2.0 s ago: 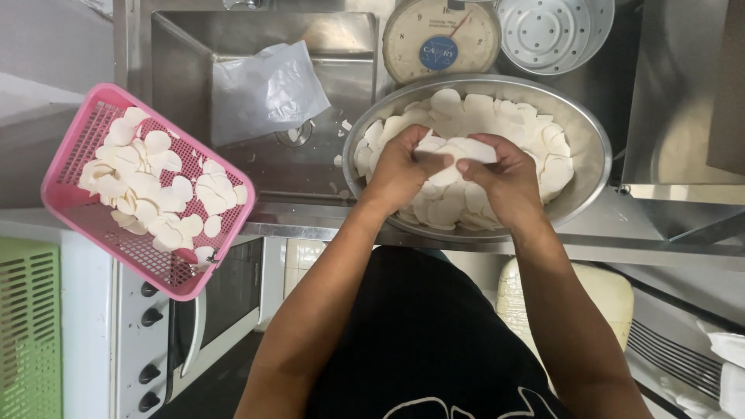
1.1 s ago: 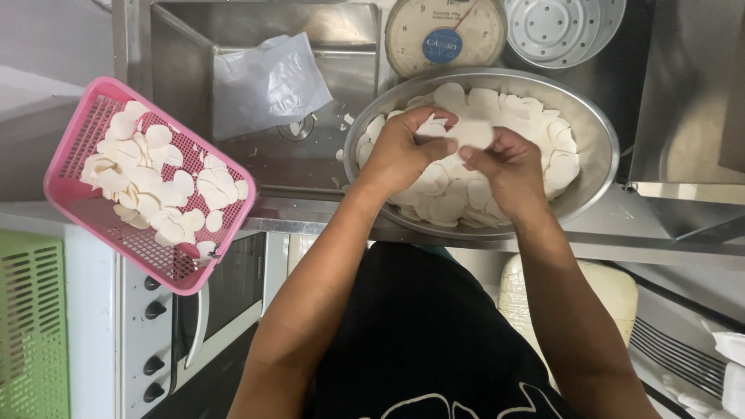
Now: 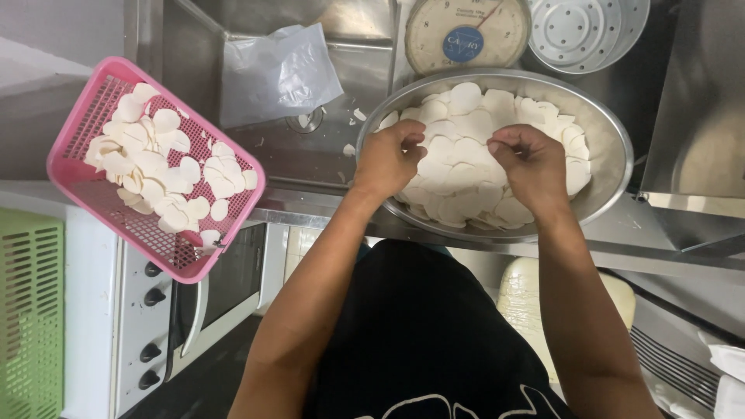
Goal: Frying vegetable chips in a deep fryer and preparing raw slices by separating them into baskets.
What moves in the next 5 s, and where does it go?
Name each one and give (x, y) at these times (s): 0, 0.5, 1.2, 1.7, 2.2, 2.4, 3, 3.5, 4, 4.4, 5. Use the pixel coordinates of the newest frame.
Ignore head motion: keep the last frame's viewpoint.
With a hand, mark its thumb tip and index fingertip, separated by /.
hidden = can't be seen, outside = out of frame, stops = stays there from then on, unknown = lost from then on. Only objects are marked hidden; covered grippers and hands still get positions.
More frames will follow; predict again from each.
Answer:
left hand: (418, 150)/(421, 130) (328, 176)/(325, 164) (289, 199)/(290, 187) (296, 203)/(297, 191) (306, 210)/(307, 198) (307, 213)/(306, 201) (300, 211)/(298, 200) (191, 210)/(192, 203) (170, 191)/(166, 182) (153, 186)/(184, 182) outside
right hand: (492, 145)/(494, 138) (454, 140)/(453, 137) (454, 137)/(453, 131) (481, 152)/(479, 145) (473, 176)/(475, 168) (474, 175)/(476, 168) (474, 173)/(476, 168) (426, 171)/(415, 174) (331, 176)/(326, 179) (132, 203)/(127, 198) (191, 193)/(189, 188)

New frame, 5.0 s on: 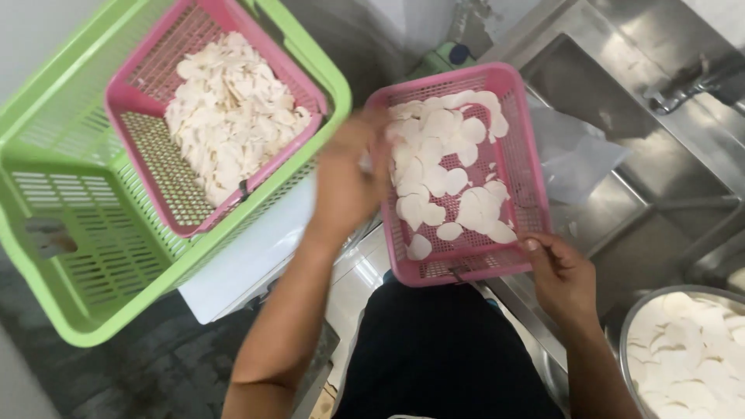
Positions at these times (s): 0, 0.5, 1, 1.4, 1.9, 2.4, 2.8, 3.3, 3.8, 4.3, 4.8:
bunch of white vegetable slices: hidden (409, 124) (410, 123) (483, 175) (710, 364) (742, 416) (742, 415) outside (725, 398) (733, 401) (737, 417)
left hand: (385, 132)/(377, 109) (407, 142)/(403, 117) (401, 133)/(407, 116) (485, 181)/(492, 153) (722, 385)/(739, 342) outside/(734, 377) outside outside outside/(737, 381) outside/(744, 379) outside
right hand: (530, 244)/(523, 235) (572, 293)/(568, 284) (569, 296)/(566, 287) (593, 295)/(591, 284) (723, 368)/(730, 364) outside outside outside outside outside outside

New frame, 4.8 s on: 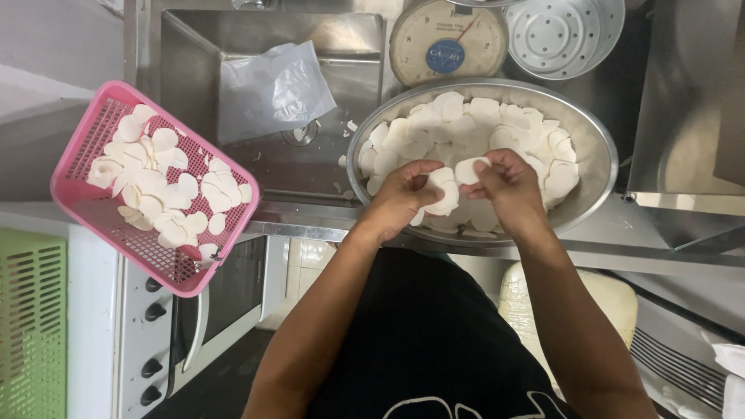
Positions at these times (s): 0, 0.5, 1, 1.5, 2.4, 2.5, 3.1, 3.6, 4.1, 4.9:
bunch of white vegetable slices: (440, 192) (445, 190) (441, 186) (448, 194) (447, 179) (453, 180) (448, 170) hidden hidden hidden
left hand: (447, 194)/(445, 168) (447, 183)/(447, 171) (441, 179)/(441, 172) (450, 184)/(450, 171) (441, 173)/(439, 168) (446, 178)/(445, 168) (431, 167)/(429, 159) (391, 160)/(390, 149) (363, 186)/(364, 177) (261, 228)/(261, 224)
right hand: (476, 166)/(477, 164) (470, 167)/(480, 159) (482, 160)/(473, 167) (459, 181)/(475, 161) (479, 164)/(502, 149) (462, 173)/(480, 153) (462, 169)/(467, 158) (486, 157)/(492, 150) (434, 180)/(431, 164) (498, 155)/(514, 140)

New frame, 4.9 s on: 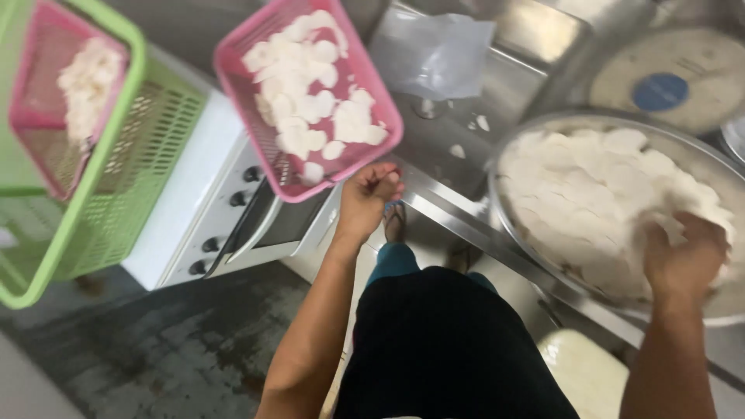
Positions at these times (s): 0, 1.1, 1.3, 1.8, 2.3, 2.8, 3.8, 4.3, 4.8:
bunch of white vegetable slices: hidden hidden hidden (306, 48) (304, 51) (315, 61) (606, 199) (594, 197) (607, 201)
left hand: (394, 175)/(394, 171) (310, 76)/(310, 58) (315, 73)/(323, 46) (297, 60)/(323, 38) (292, 67)/(314, 52) (324, 79)/(315, 59) (625, 204)/(612, 183) (609, 198)/(598, 177) (617, 202)/(611, 181)
right hand: (647, 219)/(671, 213) (514, 221)/(533, 215) (517, 243)/(534, 241) (488, 222)/(505, 214) (491, 221)/(504, 214) (514, 207)/(526, 197) (616, 206)/(652, 190) (682, 196)/(692, 195) (654, 204)/(663, 199)

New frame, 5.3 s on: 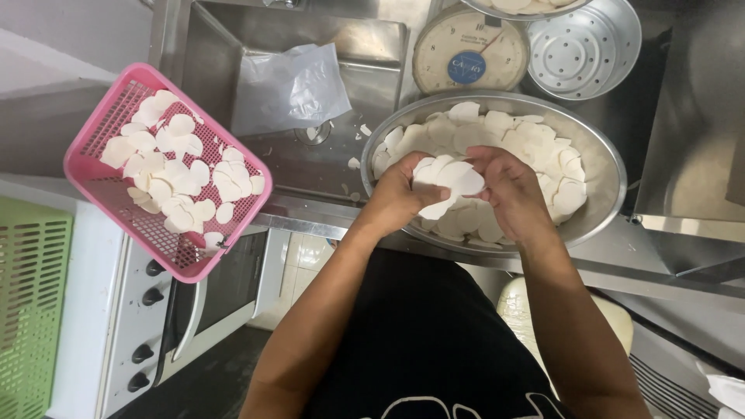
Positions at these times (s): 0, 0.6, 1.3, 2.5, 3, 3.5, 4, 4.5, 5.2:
bunch of white vegetable slices: (445, 183) (435, 187) (437, 188) (398, 174) (407, 172) (410, 175) (400, 173) (395, 172) (389, 172)
left hand: (452, 195)/(444, 170) (450, 188)/(444, 170) (451, 195)/(447, 173) (420, 169)/(405, 163) (427, 169)/(410, 161) (425, 168)/(408, 166) (415, 173)/(411, 164) (413, 170)/(404, 164) (407, 169)/(397, 165)
right hand: (476, 163)/(465, 154) (479, 163)/(490, 156) (472, 167)/(486, 148) (457, 158)/(462, 146) (475, 152)/(471, 149) (432, 180)/(429, 158) (497, 138)/(501, 136) (456, 181)/(458, 175) (459, 174)/(459, 170)

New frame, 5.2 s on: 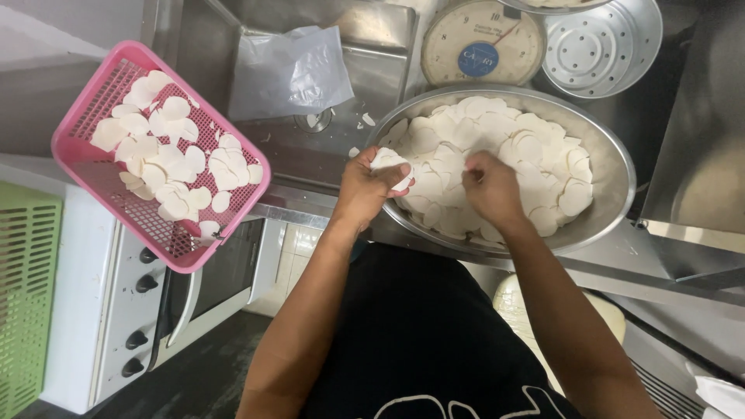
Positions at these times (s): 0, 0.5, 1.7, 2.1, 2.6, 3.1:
bunch of white vegetable slices: (393, 169) (392, 170) (442, 175) (441, 182) hidden hidden
left hand: (412, 167)/(402, 162) (409, 169)/(400, 162) (442, 167)/(443, 166) (451, 177)/(445, 170) (419, 189)/(414, 174) (347, 263)/(348, 260)
right hand: (465, 172)/(465, 167) (445, 153)/(443, 146) (461, 174)/(463, 187) (464, 182)/(464, 179) (539, 187)/(542, 187) (481, 200)/(488, 190)

